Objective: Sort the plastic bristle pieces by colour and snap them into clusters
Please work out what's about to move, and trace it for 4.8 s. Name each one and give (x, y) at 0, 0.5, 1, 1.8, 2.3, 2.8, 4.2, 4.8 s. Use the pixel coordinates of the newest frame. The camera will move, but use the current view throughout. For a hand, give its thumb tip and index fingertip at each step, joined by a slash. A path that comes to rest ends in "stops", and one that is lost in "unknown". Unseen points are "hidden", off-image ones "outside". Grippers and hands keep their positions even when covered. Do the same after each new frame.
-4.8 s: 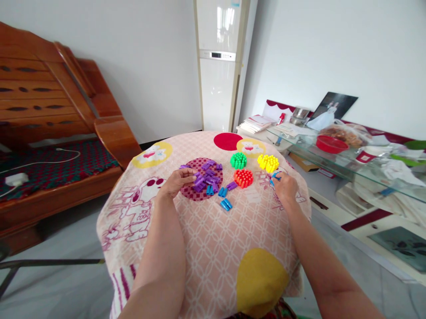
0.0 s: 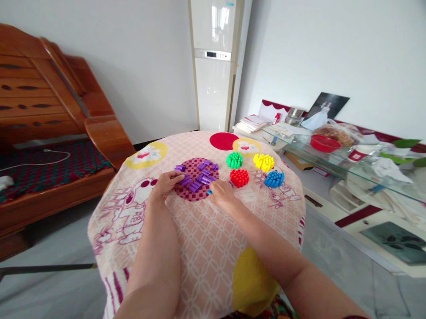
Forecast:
blue bristle piece: (209, 192) (219, 188) (267, 167) (268, 174) hidden hidden hidden hidden
purple bristle piece: (228, 185) (228, 185) (228, 185) (228, 185) (228, 185) hidden (246, 194) (245, 198)
purple bristle piece: hidden hidden hidden hidden hidden hidden (227, 187) (240, 196)
left hand: (187, 177)/(187, 176) (187, 177)/(186, 176) (187, 177)/(187, 176) (188, 177)/(187, 176) (187, 179)/(186, 176) (220, 180)/(222, 175) (226, 190)/(227, 184) (240, 205)/(241, 195)
right hand: (213, 193)/(212, 191) (220, 192)/(215, 187) (267, 170)/(265, 166) (265, 175)/(265, 174) (242, 186)/(242, 190) (242, 186)/(243, 193) (245, 194)/(249, 200) (248, 189)/(248, 200)

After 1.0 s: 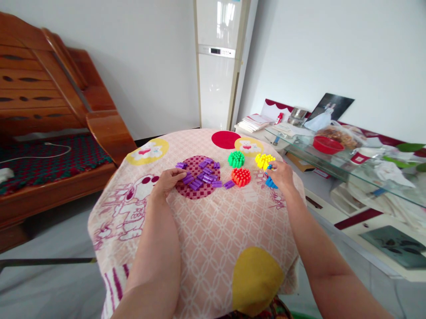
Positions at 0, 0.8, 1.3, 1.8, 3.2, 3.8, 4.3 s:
purple bristle piece: (229, 184) (229, 184) (229, 184) hidden (247, 194) (247, 198) hidden
purple bristle piece: hidden hidden hidden hidden (229, 186) (241, 195) hidden
left hand: (189, 175)/(188, 174) (189, 175)/(188, 173) (188, 176)/(188, 174) (222, 178)/(224, 174) (227, 189)/(229, 183) (241, 204)/(242, 195) (244, 204)/(243, 193)
right hand: (269, 170)/(268, 166) (267, 175)/(266, 174) (244, 185)/(243, 189) (243, 185)/(244, 192) (246, 193)/(250, 200) (249, 188)/(250, 199) (249, 187)/(249, 197)

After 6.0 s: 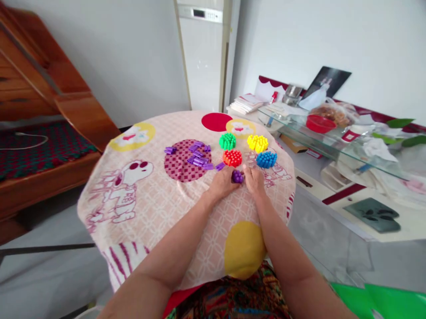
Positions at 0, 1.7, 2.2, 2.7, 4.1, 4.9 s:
purple bristle piece: hidden hidden hidden hidden (226, 162) (247, 164)
right hand: (245, 165)/(240, 176) (246, 165)/(239, 175) (245, 165)/(239, 175) (246, 165)/(239, 175) (244, 167)/(247, 178) (245, 170)/(245, 163)

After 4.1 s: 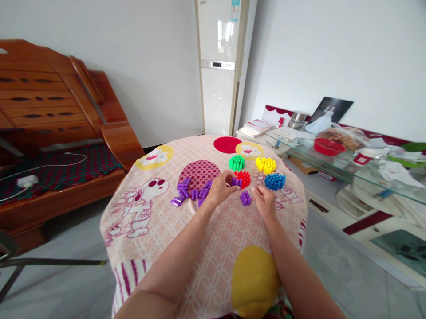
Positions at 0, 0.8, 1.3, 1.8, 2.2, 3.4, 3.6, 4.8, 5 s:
purple bristle piece: (236, 183) (256, 185) (252, 192) hidden hidden hidden hidden hidden hidden
left hand: (238, 188)/(236, 179) (242, 188)/(253, 182) (221, 188)/(231, 185) (176, 176)/(178, 174) (207, 179)/(205, 177) (237, 194)/(249, 189) (236, 190)/(246, 185) (231, 193)/(235, 189) (232, 194)/(237, 190)
right hand: (253, 188)/(256, 198) (254, 190)/(254, 184) (252, 198)/(251, 193) (256, 191)/(255, 198) (255, 191)/(254, 197) (255, 190)/(257, 200) stops

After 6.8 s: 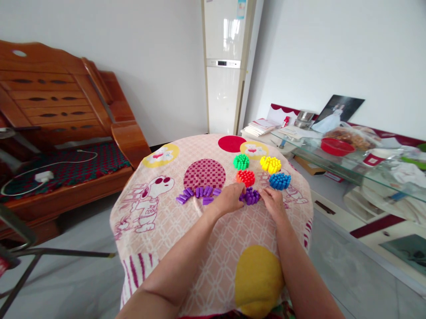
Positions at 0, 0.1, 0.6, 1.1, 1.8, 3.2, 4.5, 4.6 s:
left hand: (239, 202)/(244, 197) (240, 201)/(245, 196) (236, 197)/(241, 192) (220, 194)/(224, 192) (230, 194)/(236, 186) (228, 191)/(237, 188) (207, 204)/(210, 197) (214, 201)/(216, 196)

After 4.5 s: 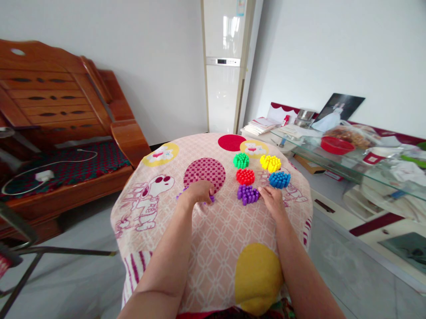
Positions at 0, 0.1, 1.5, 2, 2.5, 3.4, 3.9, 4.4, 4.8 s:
purple bristle piece: hidden hidden (190, 192) (198, 187) (235, 190) (237, 191) (237, 191) hidden hidden
purple bristle piece: (201, 190) (201, 190) (201, 190) (201, 190) (201, 190) (213, 190) (219, 189) (234, 198) (236, 197)
left hand: (207, 203)/(210, 196) (214, 200)/(216, 195) (186, 196)/(189, 190) (196, 193)/(198, 188) (235, 185)/(236, 187) (217, 187)/(219, 181) (220, 192)/(221, 190) (233, 195)/(234, 194) (230, 190)/(227, 190)

